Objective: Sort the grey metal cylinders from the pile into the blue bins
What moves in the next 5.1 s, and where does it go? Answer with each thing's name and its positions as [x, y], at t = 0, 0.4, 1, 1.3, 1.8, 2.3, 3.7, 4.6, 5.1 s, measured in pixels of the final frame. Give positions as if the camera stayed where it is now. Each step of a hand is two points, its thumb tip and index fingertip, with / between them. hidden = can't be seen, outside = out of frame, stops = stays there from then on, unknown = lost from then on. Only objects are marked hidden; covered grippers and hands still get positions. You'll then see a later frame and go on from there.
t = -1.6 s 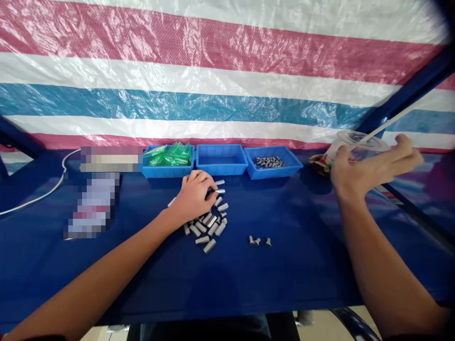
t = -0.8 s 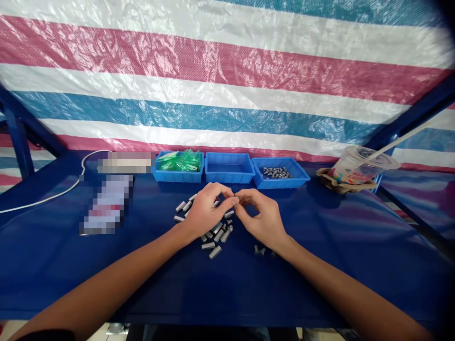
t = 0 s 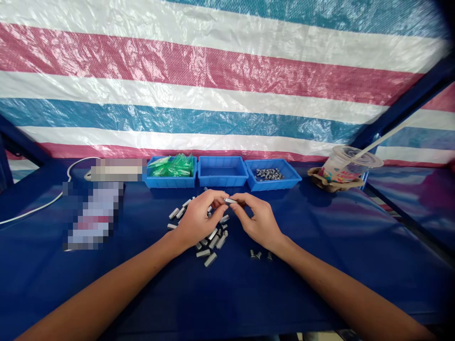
grey metal cylinder: [230, 201] [230, 204] [228, 187] [225, 173] [227, 168] stops
grey metal cylinder: hidden hidden [220, 194] [220, 194] [222, 199] [219, 200] [220, 171] stops
left hand: [225, 205]/[229, 198] [224, 201]/[223, 205] [216, 204]/[218, 198] [209, 206]/[210, 205] [210, 206]/[213, 203] [211, 198]/[211, 198] [209, 209]/[215, 211] [216, 204]/[217, 203] [216, 201]/[217, 206]
right hand: [233, 205]/[228, 202] [231, 209]/[229, 203] [232, 189]/[228, 187] [231, 174]/[229, 164] [226, 200]/[216, 191] [218, 203]/[219, 199] [221, 218]/[218, 216] [221, 208]/[225, 200] [223, 207]/[218, 198]

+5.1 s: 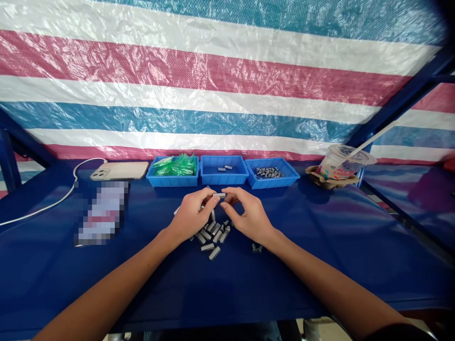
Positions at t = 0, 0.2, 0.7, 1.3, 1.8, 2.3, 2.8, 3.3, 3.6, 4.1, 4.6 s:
grey metal cylinder: [220, 195] [221, 192] [220, 166] stops
small metal screw: hidden hidden [225, 227] [231, 208] hidden hidden hidden hidden hidden hidden hidden
small metal screw: hidden hidden hidden hidden [227, 227] [230, 201] [227, 205] [251, 171] hidden hidden hidden
small metal screw: hidden hidden hidden hidden hidden hidden hidden hidden [229, 225] [226, 213] [228, 207]
left hand: [218, 197]/[219, 202] [218, 196]/[220, 201] [217, 205]/[221, 205] [217, 206]/[221, 208] [215, 205]/[218, 205] [228, 213]/[226, 197] [225, 200]/[226, 207] [229, 207]/[232, 210] [220, 207]/[224, 210] [221, 211]/[227, 210] [225, 202]/[226, 209]
right hand: [225, 202]/[221, 194] [226, 194]/[222, 192] [230, 231]/[225, 230] [237, 206]/[231, 209] [229, 229]/[226, 233] [235, 197]/[235, 204] [234, 208]/[227, 208] [257, 176]/[252, 172] [242, 201]/[245, 198] [231, 214]/[229, 218] [232, 210]/[226, 206]

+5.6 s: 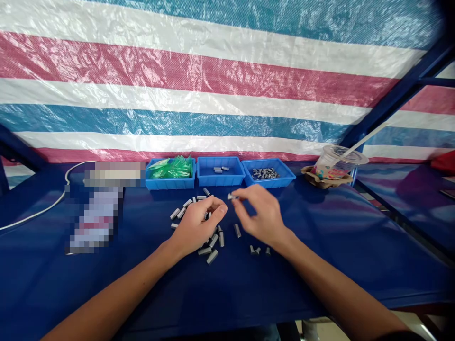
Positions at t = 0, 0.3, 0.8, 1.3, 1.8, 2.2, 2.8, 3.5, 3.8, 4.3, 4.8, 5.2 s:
small metal screw: hidden hidden [219, 225] [225, 211] [239, 195] hidden hidden hidden hidden hidden hidden hidden
grey metal cylinder: [237, 230] [237, 230] [237, 230] [237, 230] [237, 230] [239, 233] [233, 221] [225, 207] [222, 205] [229, 173] [233, 171] [233, 171]
left hand: [225, 206]/[227, 212] [217, 204]/[220, 206] [216, 206]/[219, 208] [222, 212]/[225, 209] [228, 213]/[230, 212] [239, 238]/[242, 229] [217, 223]/[226, 228] [223, 206]/[223, 209] [222, 204]/[222, 204] [215, 200]/[216, 201] [212, 205]/[208, 208] [213, 197]/[209, 210]
right hand: [238, 196]/[233, 194] [251, 187]/[249, 181] [223, 225]/[220, 227] [227, 207]/[230, 217] [241, 197]/[238, 194] [253, 185]/[250, 178] [233, 216]/[223, 215] [230, 209]/[227, 203] [227, 206]/[224, 206] [234, 178]/[231, 172] [217, 210]/[213, 203] [217, 207]/[216, 206]

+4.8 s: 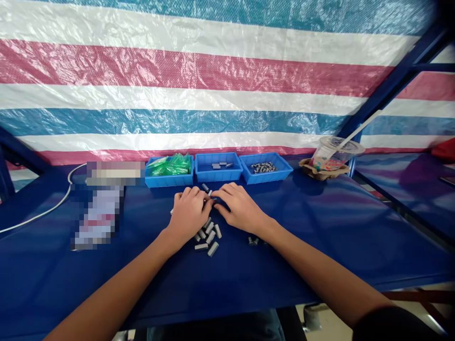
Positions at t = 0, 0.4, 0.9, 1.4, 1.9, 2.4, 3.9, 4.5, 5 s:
small metal screw: [256, 242] [256, 242] [256, 242] [256, 242] [256, 242] [256, 242] [256, 242] [247, 233] [218, 196]
left hand: [210, 199]/[207, 203] [211, 191]/[207, 204] [212, 200]/[216, 195] [209, 190]/[209, 205] [211, 189]/[214, 188] [219, 232]/[221, 234] [213, 195]/[214, 195] [223, 207]/[225, 206] [214, 199]/[215, 198]
right hand: [216, 204]/[212, 198] [215, 201]/[214, 200] [213, 193]/[219, 202] [217, 200]/[215, 198] [219, 192]/[214, 189] [230, 186]/[228, 180] [214, 169]/[219, 155] [255, 230]/[254, 234] [220, 201]/[218, 197]

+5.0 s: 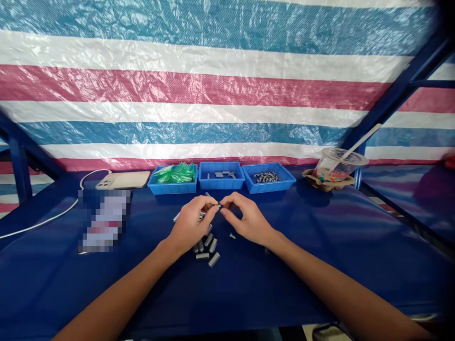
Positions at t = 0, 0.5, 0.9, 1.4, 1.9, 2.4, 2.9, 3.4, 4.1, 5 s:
small metal screw: [232, 236] [232, 236] [232, 236] [232, 236] [229, 226] [226, 220] [227, 220] [232, 214] hidden hidden
small metal screw: [267, 250] [267, 250] [267, 250] [267, 250] hidden hidden hidden hidden hidden [235, 214]
left hand: [215, 209]/[217, 208] [219, 219]/[224, 213] [219, 208]/[223, 220] [218, 219]/[219, 222] [226, 229]/[231, 223] [224, 218]/[231, 212] [224, 225]/[232, 216] [226, 217]/[231, 229] [241, 241]/[250, 243] [233, 217]/[240, 213]
right hand: [221, 211]/[219, 207] [225, 213]/[222, 219] [228, 215]/[222, 214] [251, 209]/[244, 202] [234, 228]/[234, 230] [226, 225]/[230, 221] [232, 218]/[229, 226] [237, 214]/[234, 211] [245, 201]/[241, 195] [238, 212]/[236, 219]

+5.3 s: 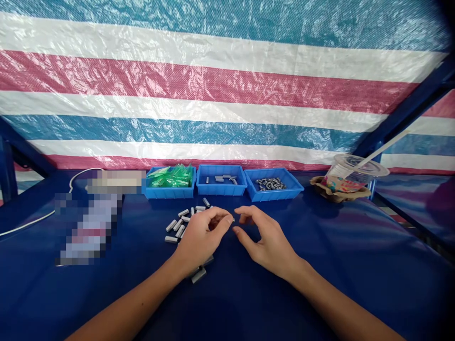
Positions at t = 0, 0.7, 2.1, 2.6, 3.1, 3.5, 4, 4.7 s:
grey metal cylinder: hidden hidden hidden hidden [212, 227] [218, 219] [216, 222] hidden
left hand: [232, 217]/[235, 222] [234, 215]/[237, 225] [219, 226]/[222, 210] [213, 213]/[216, 231] [209, 227]/[211, 226] [211, 218]/[217, 209] [210, 214]/[212, 229] [209, 221]/[217, 218]
right hand: [237, 227]/[233, 214] [238, 229]/[233, 220] [225, 220]/[222, 223] [227, 224]/[221, 218] [217, 229]/[214, 220] [220, 224]/[213, 220] [220, 224]/[212, 218] [220, 217]/[217, 213]

